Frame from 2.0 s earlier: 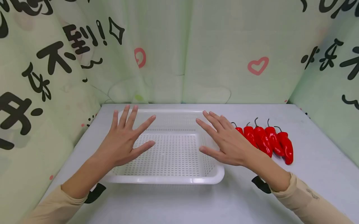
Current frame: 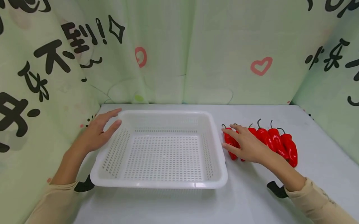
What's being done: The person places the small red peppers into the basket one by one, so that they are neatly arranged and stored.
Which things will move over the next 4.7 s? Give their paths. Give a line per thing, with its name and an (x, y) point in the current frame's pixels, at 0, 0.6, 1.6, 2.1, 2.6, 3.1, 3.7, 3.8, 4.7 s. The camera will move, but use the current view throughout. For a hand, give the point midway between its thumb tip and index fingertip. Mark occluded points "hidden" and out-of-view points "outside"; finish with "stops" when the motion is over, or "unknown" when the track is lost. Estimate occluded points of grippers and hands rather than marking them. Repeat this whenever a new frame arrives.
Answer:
small red pepper: (231, 143) (231, 143) (228, 143) (227, 142) (228, 140) (230, 139) (231, 130) (231, 128) (225, 112)
left hand: (127, 117) (127, 121) stops
right hand: (227, 139) (229, 139) (226, 141) (224, 141) (227, 138) (230, 137) (232, 129) (232, 127) (226, 111)

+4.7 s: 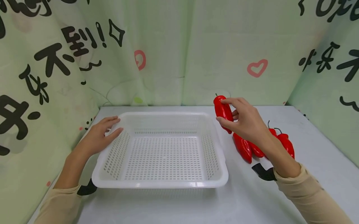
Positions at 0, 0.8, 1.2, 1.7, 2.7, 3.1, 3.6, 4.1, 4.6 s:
small red pepper: (223, 113) (206, 102) (197, 98) (185, 96) (157, 106) (148, 113) (143, 126) (143, 136) (142, 148)
right hand: (224, 112) (208, 100) (199, 96) (187, 94) (159, 104) (150, 112) (145, 125) (145, 134) (147, 133)

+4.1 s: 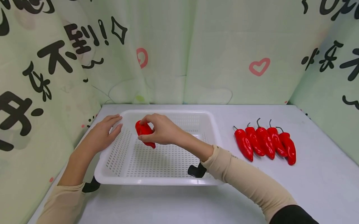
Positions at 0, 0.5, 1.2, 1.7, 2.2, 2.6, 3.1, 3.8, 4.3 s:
small red pepper: (145, 133) (144, 145) (151, 149) stops
right hand: (147, 131) (148, 130) (147, 133) (148, 126) (159, 111) (171, 106) (187, 104) (211, 104) (221, 109)

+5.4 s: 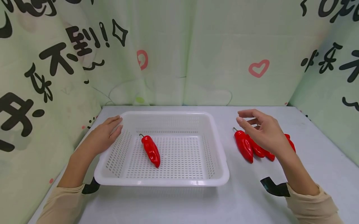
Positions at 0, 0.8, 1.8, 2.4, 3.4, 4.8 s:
small red pepper: (244, 146) (244, 146) (243, 145) (242, 145) (235, 144) (231, 121)
right hand: (242, 117) (246, 124) (241, 137) (241, 141) (236, 143) (235, 120)

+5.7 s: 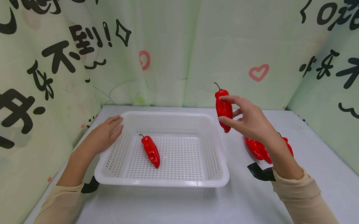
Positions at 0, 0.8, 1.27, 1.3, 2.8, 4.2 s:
small red pepper: (224, 110) (208, 102) (194, 103) (193, 103) (165, 128) (157, 158)
right hand: (225, 110) (210, 103) (196, 104) (195, 104) (166, 130) (161, 155)

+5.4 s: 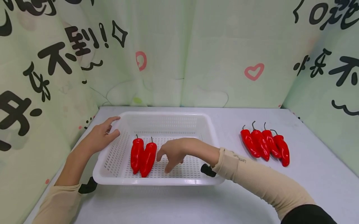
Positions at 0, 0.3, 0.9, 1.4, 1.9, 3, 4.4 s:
left hand: (126, 125) (126, 125) (126, 125) (126, 126) (126, 128) (128, 132) (128, 131)
right hand: (167, 166) (168, 157) (169, 131) (180, 120) (193, 119) (215, 126) (238, 127)

